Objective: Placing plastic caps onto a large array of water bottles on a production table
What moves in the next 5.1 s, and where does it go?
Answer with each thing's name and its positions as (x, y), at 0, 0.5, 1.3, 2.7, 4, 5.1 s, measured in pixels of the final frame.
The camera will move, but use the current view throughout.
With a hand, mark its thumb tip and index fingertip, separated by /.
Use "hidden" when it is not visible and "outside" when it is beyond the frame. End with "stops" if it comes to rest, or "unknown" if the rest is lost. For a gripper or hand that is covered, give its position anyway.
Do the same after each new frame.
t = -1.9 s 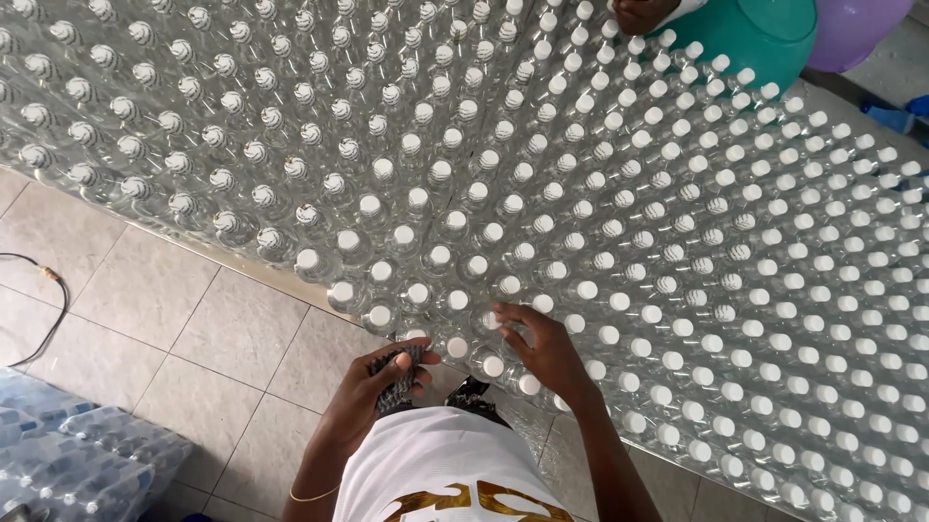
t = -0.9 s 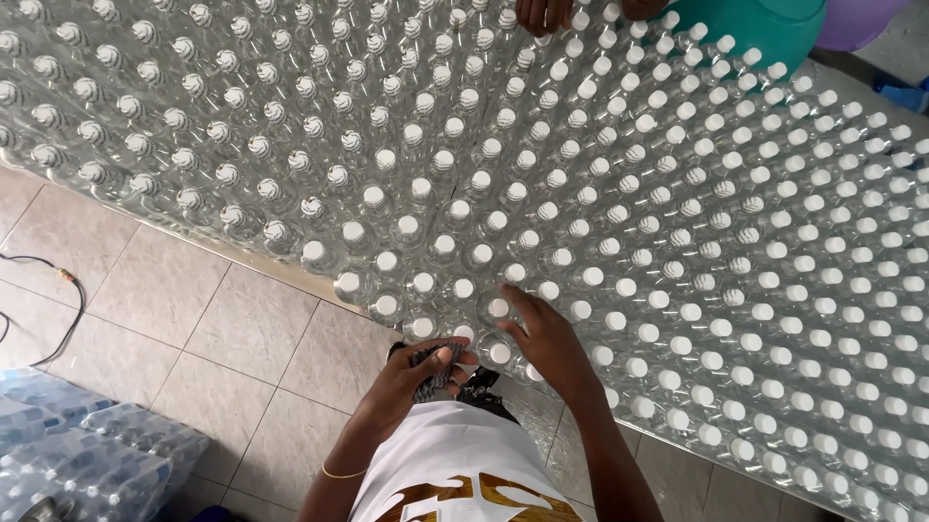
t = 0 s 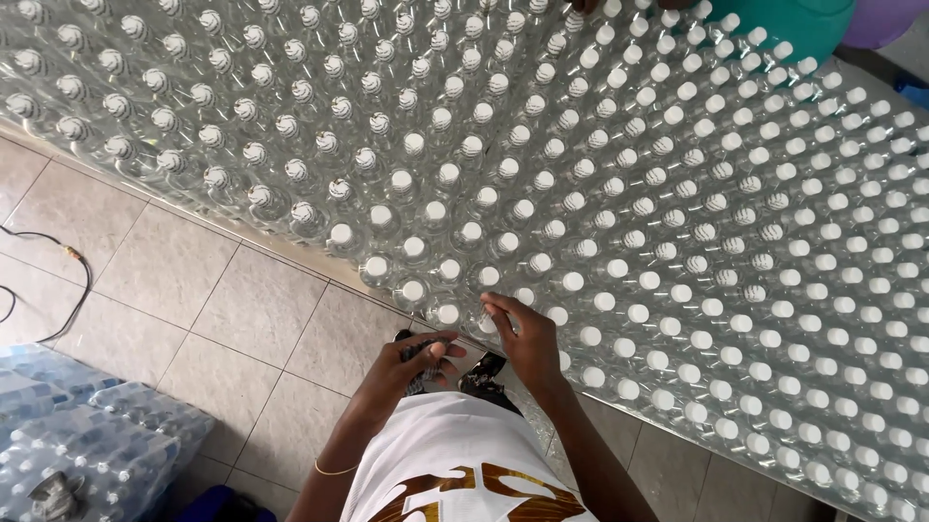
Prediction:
stack of patterned plastic cap seals: (421, 365) (423, 365) (439, 360) (470, 381) (480, 393) (539, 428)
left hand: (443, 346)/(459, 336) (443, 345)/(463, 336) (461, 346)/(472, 332) (492, 366)/(509, 361) (496, 371)/(508, 363) (569, 428)/(574, 427)
right hand: (489, 310)/(484, 298) (487, 334)/(491, 315) (486, 332)/(490, 302) (529, 351)/(524, 340) (522, 359)/(516, 334) (553, 416)/(551, 399)

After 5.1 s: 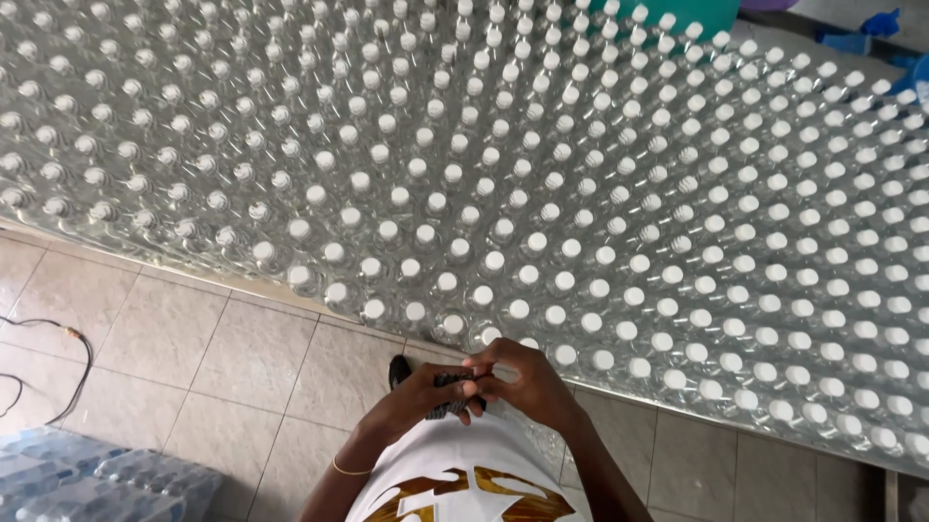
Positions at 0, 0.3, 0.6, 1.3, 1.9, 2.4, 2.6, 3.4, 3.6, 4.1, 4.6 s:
stack of patterned plastic cap seals: (453, 394) (458, 399) (444, 393) (445, 397) (451, 397) (495, 415) (516, 424) (475, 394) (434, 384) (410, 377) (427, 364)
clear plastic cap seal: hidden hidden hidden hidden hidden hidden hidden (525, 346) (494, 300) (484, 289) (483, 291)
left hand: (478, 387)/(492, 390) (482, 389)/(497, 392) (463, 376)/(478, 368) (462, 380)/(478, 368) (470, 378)/(485, 369) (521, 402)/(531, 399) (543, 413)/(556, 410) (493, 375)/(509, 364) (449, 362)/(466, 347) (422, 355)/(441, 343) (436, 338)/(455, 326)
right hand: (471, 383)/(468, 367) (487, 378)/(489, 367) (502, 330)/(501, 318) (495, 352)/(492, 328) (498, 356)/(489, 325) (516, 402)/(508, 384) (540, 408)/(533, 400) (538, 335)/(535, 327) (502, 295)/(500, 279) (493, 288)/(486, 276) (490, 286)/(475, 278)

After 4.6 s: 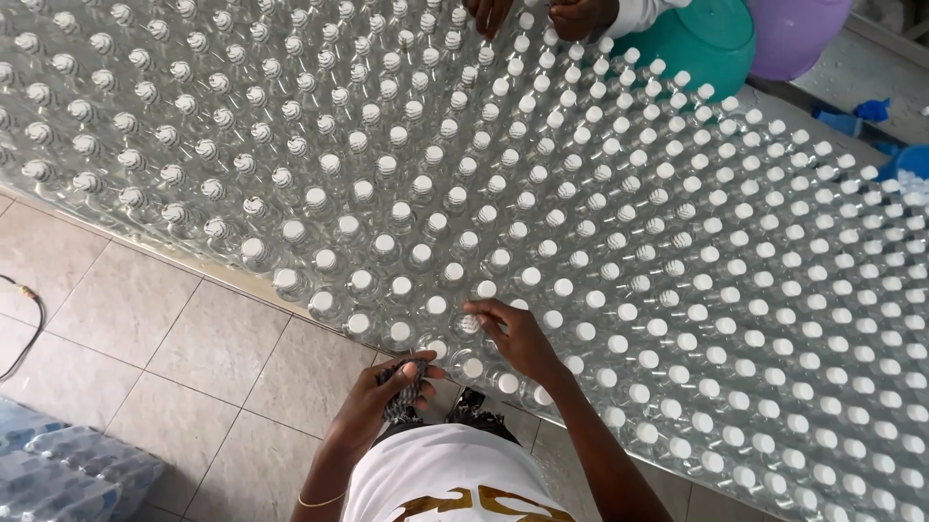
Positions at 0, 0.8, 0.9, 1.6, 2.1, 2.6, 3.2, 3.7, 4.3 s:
stack of patterned plastic cap seals: (404, 391) (443, 381) (447, 379) (467, 386) (431, 380) (445, 380) (493, 385) (499, 388) (487, 384)
clear plastic cap seal: hidden hidden hidden (498, 346) (489, 289) (488, 290) hidden hidden hidden
left hand: (417, 367)/(437, 355) (448, 357)/(467, 341) (452, 355)/(471, 341) (483, 365)/(498, 356) (433, 355)/(450, 341) (451, 354)/(466, 340) (514, 366)/(527, 365) (520, 374)/(531, 378) (504, 365)/(518, 357)
right hand: (478, 319)/(464, 308) (478, 341)/(462, 311) (485, 336)/(472, 314) (502, 342)/(497, 327) (496, 286)/(486, 274) (489, 303)/(494, 294) (508, 371)/(503, 354) (513, 373)/(509, 360) (529, 316)/(529, 305)

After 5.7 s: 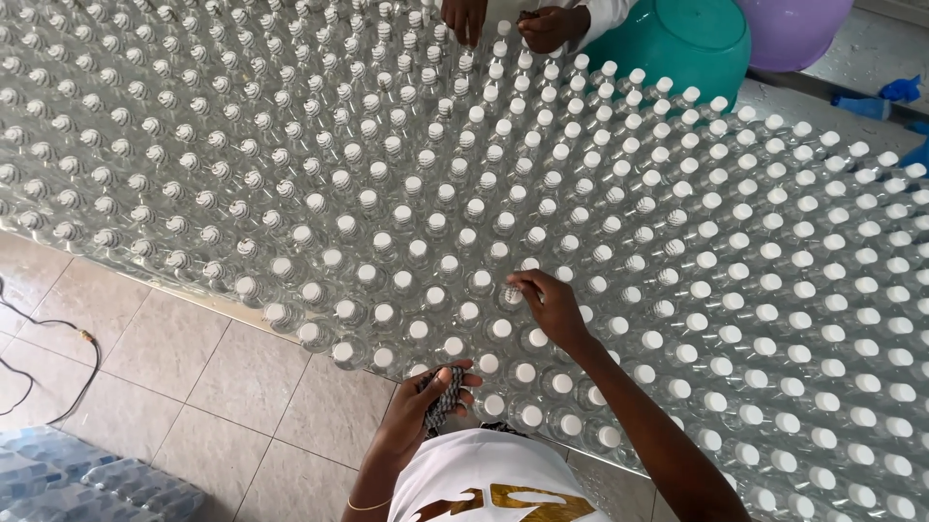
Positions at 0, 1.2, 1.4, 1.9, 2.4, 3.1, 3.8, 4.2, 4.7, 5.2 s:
stack of patterned plastic cap seals: (443, 397) (438, 395) (439, 394) (437, 396) (435, 395) (436, 398) (446, 342) (418, 320) (411, 327) (432, 383)
left hand: (449, 373)/(471, 365) (441, 371)/(463, 363) (442, 372)/(464, 364) (440, 375)/(462, 365) (440, 372)/(462, 364) (441, 374)/(463, 365) (430, 312)/(471, 302) (387, 296)/(431, 268) (377, 298)/(432, 270) (424, 353)/(465, 347)
right hand: (520, 283)/(509, 278) (517, 280)/(513, 273) (520, 281)/(517, 273) (519, 283)/(510, 277) (525, 293)/(510, 281) (518, 308)/(516, 301) (512, 308)/(513, 290) (436, 440)/(420, 380) (332, 505)/(302, 445) (507, 376)/(513, 355)

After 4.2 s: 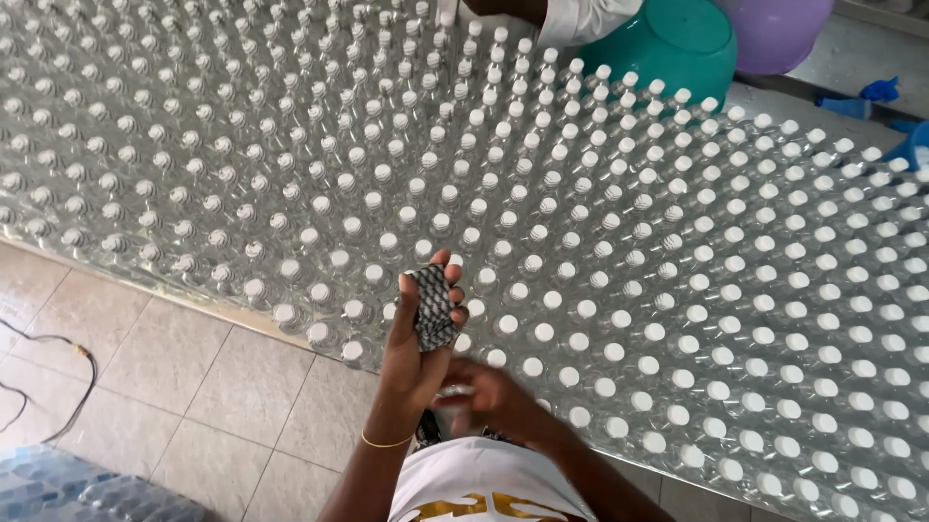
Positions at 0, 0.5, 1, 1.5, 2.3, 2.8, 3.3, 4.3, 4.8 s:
stack of patterned plastic cap seals: (433, 306) (428, 311) (446, 370) (501, 419) (488, 394) (457, 390) (456, 383) (507, 452) (443, 455)
clear plastic cap seal: hidden hidden hidden hidden (509, 360) (509, 317) (511, 318) hidden hidden
clear plastic cap seal: hidden hidden hidden hidden hidden hidden hidden (521, 424) (498, 355)
left hand: (403, 282)/(444, 256) (396, 282)/(446, 257) (438, 341)/(476, 336) (523, 400)/(539, 413) (498, 370)/(515, 374) (456, 364)/(478, 361) (456, 359)/(477, 357) (523, 438)/(539, 438) (457, 427)/(478, 434)
right hand: (452, 425)/(432, 370) (356, 485)/(322, 432) (519, 360)/(524, 341) (515, 403)/(512, 384) (517, 353)/(515, 340) (513, 312)/(505, 304) (518, 328)/(516, 325) (528, 427)/(524, 409) (508, 355)/(502, 335)

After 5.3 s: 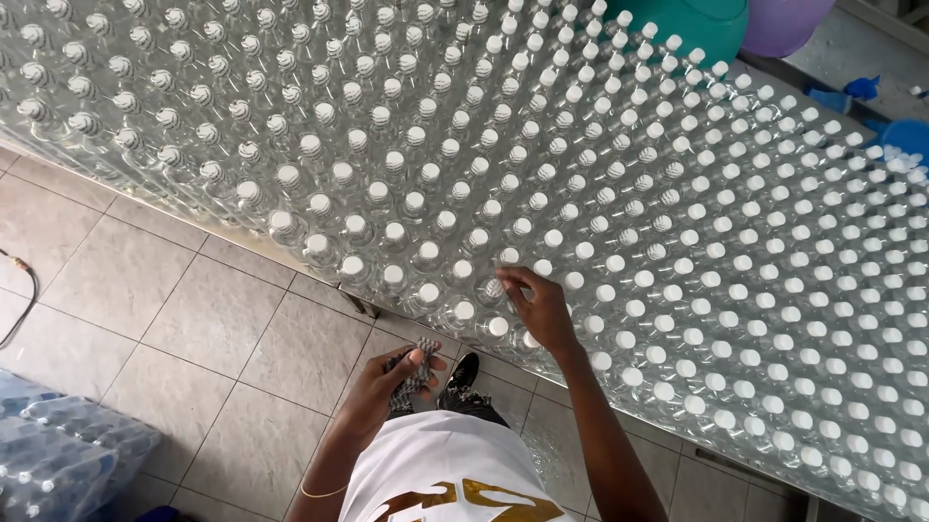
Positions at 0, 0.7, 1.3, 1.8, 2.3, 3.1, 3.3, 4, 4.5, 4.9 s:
stack of patterned plastic cap seals: (412, 376) (414, 374) (448, 393) (443, 374) (402, 370) (399, 362) (399, 361) (406, 360) (410, 361) (435, 372)
clear plastic cap seal: hidden hidden (480, 373) (490, 335) (500, 316) (496, 324) stops
left hand: (419, 353)/(441, 358) (426, 351)/(446, 360) (475, 388)/(492, 393) (460, 352)/(475, 351) (410, 343)/(427, 346) (404, 335)/(424, 336) (406, 336)/(425, 336) (415, 334)/(433, 336) (420, 335)/(441, 337) (447, 345)/(470, 352)
right hand: (505, 285)/(497, 273) (492, 304)/(489, 271) (484, 384)/(484, 363) (498, 337)/(492, 324) (507, 308)/(498, 297) (509, 322)/(501, 309) (497, 332)/(500, 319) (493, 341)/(495, 343) (493, 339)/(502, 311) (494, 345)/(500, 315)

